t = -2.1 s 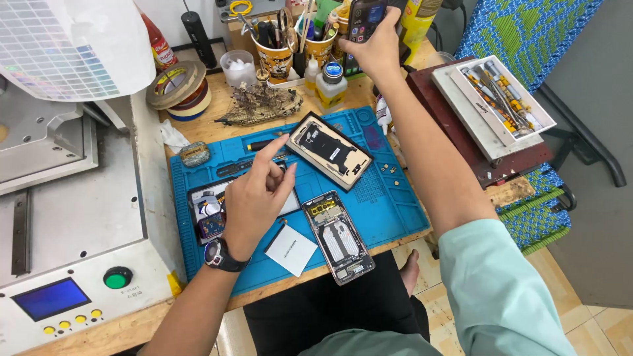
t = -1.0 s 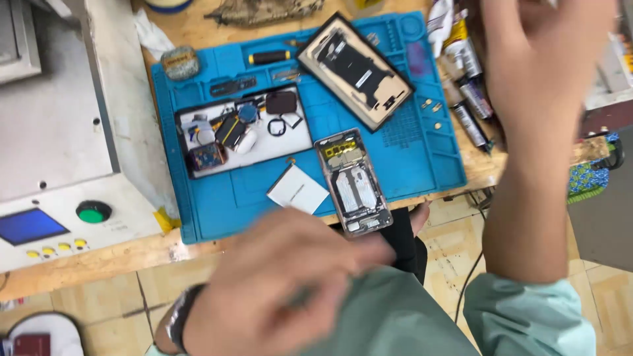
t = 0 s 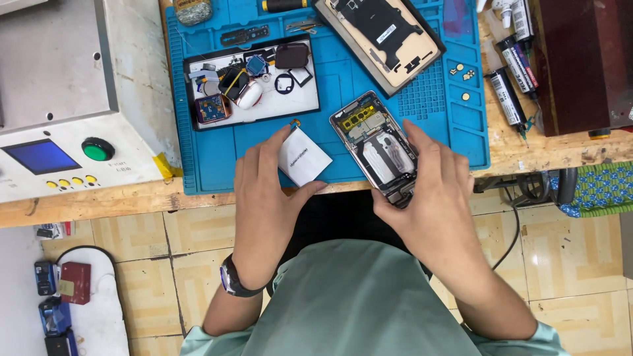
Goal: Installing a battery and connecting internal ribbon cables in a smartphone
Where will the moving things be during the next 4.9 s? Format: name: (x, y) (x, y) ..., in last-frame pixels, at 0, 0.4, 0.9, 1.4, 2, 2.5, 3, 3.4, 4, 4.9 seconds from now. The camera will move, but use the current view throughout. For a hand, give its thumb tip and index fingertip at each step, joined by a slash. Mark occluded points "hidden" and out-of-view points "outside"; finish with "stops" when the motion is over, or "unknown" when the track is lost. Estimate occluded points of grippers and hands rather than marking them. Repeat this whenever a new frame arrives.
opened smartphone chassis: (377, 148) (401, 148) (381, 135) (380, 128) (375, 127) (375, 123) (378, 122) (381, 123) (383, 125) (387, 125)
silver Samsung battery: (303, 157) (278, 173) (281, 200) (335, 227) (451, 144) (437, 104) (424, 108) (411, 113) (396, 122) (366, 143)
left hand: (320, 187)/(288, 130) (294, 196)/(249, 131) (277, 236)/(243, 148) (345, 263)/(279, 168) (353, 168)/(339, 133) (385, 167)/(375, 136) (403, 172)/(376, 145) (403, 170)/(378, 158) (382, 160)/(396, 156) (371, 153)/(310, 110)
right hand: (374, 191)/(409, 125) (406, 193)/(428, 118) (385, 178)/(413, 132) (378, 203)/(392, 161) (472, 149)/(486, 128) (460, 97)/(470, 85) (448, 100)/(452, 88) (436, 104)/(435, 93) (422, 113)/(416, 103) (410, 103)/(406, 95)

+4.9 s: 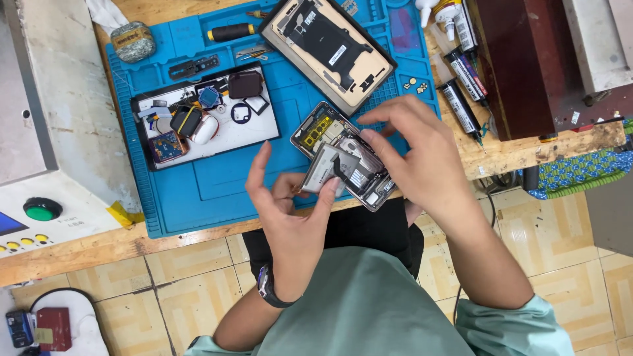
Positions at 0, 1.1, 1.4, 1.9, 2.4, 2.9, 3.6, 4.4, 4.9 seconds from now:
opened smartphone chassis: (347, 155) (340, 156) (344, 155) (340, 156) (339, 157) (333, 154) (317, 162) (297, 168) (295, 154)
silver Samsung battery: (331, 169) (329, 166) (334, 160) (341, 160) (343, 162) (345, 162) (333, 169) (317, 164) (313, 156)
left hand: (336, 184)/(269, 147) (333, 180)/(282, 142) (337, 175)/(292, 136) (344, 176)/(314, 136) (349, 180)/(312, 134) (278, 175)/(284, 113) (307, 172)/(292, 130) (292, 198)/(276, 150) (273, 177)/(274, 177)
right hand: (368, 131)/(363, 123) (357, 132)/(351, 128) (377, 137)/(370, 131) (347, 202)/(367, 138) (345, 194)/(378, 131) (343, 194)/(375, 133) (340, 195)/(384, 130) (341, 192)/(334, 118) (338, 190)/(328, 118)

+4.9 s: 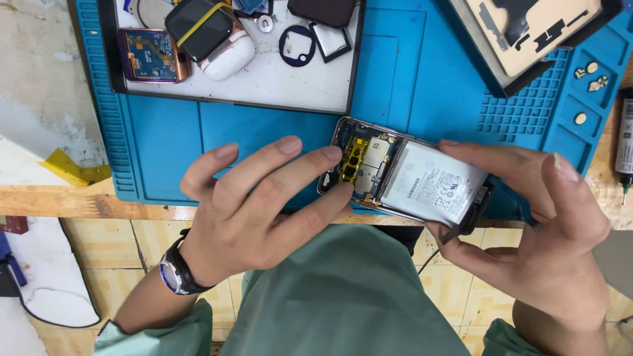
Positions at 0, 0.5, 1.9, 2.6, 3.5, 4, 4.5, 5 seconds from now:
opened smartphone chassis: (405, 176) (408, 167) (411, 168) (412, 170) (413, 170) (403, 172) (389, 175) (386, 176)
silver Samsung battery: (432, 184) (429, 174) (433, 175) (433, 177) (433, 177) (424, 181) (417, 187) (415, 188)
left hand: (346, 194)/(345, 191) (348, 198)/(355, 194) (369, 200)/(356, 188) (358, 203)/(367, 184) (359, 209)/(366, 188) (348, 219)/(359, 191) (337, 226)/(339, 199) (336, 226)/(335, 199)
right hand: (430, 227)/(546, 160) (438, 242)/(522, 147) (432, 233)/(496, 150) (434, 236)/(481, 155) (433, 230)/(480, 153) (427, 229)/(451, 180) (418, 228)/(396, 201) (418, 229)/(397, 203)

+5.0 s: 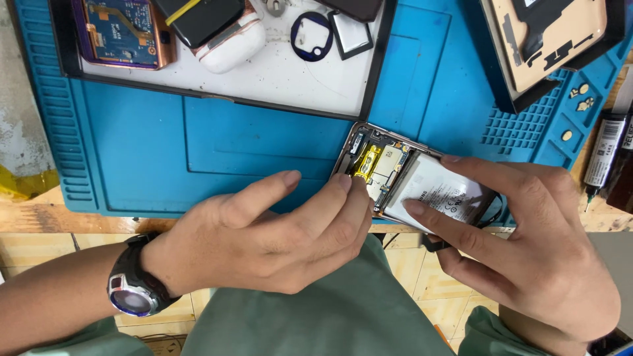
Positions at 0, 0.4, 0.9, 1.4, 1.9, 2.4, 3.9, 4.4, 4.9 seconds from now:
opened smartphone chassis: (413, 179) (413, 178) (414, 177) (420, 171) (422, 169) (428, 171) (447, 187) (449, 192) (426, 187)
silver Samsung battery: (438, 192) (435, 192) (435, 191) (441, 186) (441, 184) (446, 185) (470, 201) (465, 199) (446, 193)
left hand: (363, 236)/(360, 205) (362, 234)/(359, 206) (362, 232)/(363, 205) (362, 227)/(369, 202) (359, 231)/(368, 201) (361, 223)/(373, 201) (433, 214)/(455, 174) (418, 221)/(450, 186) (397, 195)/(437, 170)
right hand: (439, 235)/(419, 207) (434, 237)/(417, 207) (436, 238)/(420, 205) (439, 232)/(420, 207) (435, 226)/(423, 201) (450, 232)/(427, 201) (463, 246)/(470, 211) (460, 242)/(455, 213) (451, 223)/(446, 207)

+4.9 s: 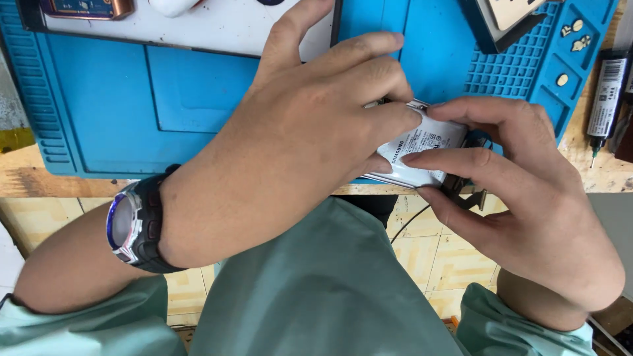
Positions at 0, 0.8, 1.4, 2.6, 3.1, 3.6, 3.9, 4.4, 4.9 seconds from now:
opened smartphone chassis: (396, 143) (398, 136) (398, 139) (425, 134) (462, 146) (478, 157) (489, 165) (498, 172) (472, 165)
silver Samsung battery: (415, 147) (418, 144) (416, 144) (445, 145) (467, 152) (480, 162) (469, 167) (463, 167) (470, 172)
left hand: (371, 155)/(402, 122) (384, 177)/(419, 90) (361, 172)/(407, 120) (406, 147)/(458, 142) (432, 182)/(453, 135) (416, 200)/(451, 145) (463, 200)/(484, 132) (452, 199)/(484, 136) (459, 203)/(499, 137)
right hand: (424, 179)/(415, 160) (423, 186)/(416, 158) (422, 189)/(419, 154) (455, 195)/(489, 153) (492, 198)/(521, 162) (538, 156)/(543, 148) (532, 159)/(534, 150) (545, 164)/(553, 147) (519, 195)/(539, 202)

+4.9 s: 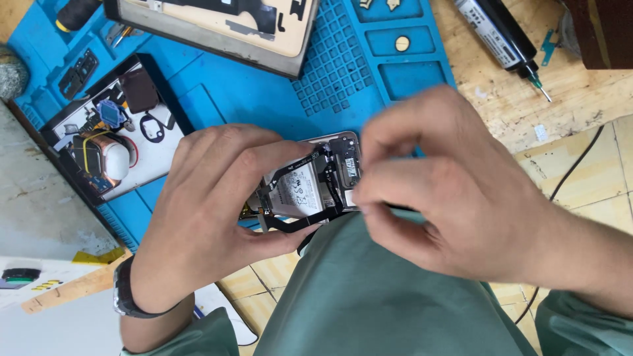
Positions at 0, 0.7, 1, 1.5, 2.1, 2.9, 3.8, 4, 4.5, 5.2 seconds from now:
opened smartphone chassis: (295, 184) (278, 185) (276, 185) (278, 184) (273, 188) (285, 174) (286, 173) (288, 173) (281, 179) (278, 181)
silver Samsung battery: (295, 191) (283, 192) (281, 189) (282, 187) (281, 188) (296, 180) (287, 178) (294, 179) (285, 184) (282, 183)
left hand: (320, 218)/(301, 149) (312, 219)/(293, 150) (307, 215)/(292, 142) (304, 216)/(290, 160) (304, 215)/(294, 142) (317, 201)/(308, 136) (319, 206)/(306, 139) (326, 215)/(305, 137) (313, 209)/(298, 143) (308, 213)/(296, 154)
right hand: (360, 194)/(364, 199) (381, 166)/(325, 174) (378, 173)/(323, 173) (380, 172)/(322, 171) (351, 217)/(319, 170) (367, 195)/(351, 179) (364, 203)/(344, 184) (356, 211)/(338, 198) (353, 212)/(333, 187) (357, 221)/(349, 206)

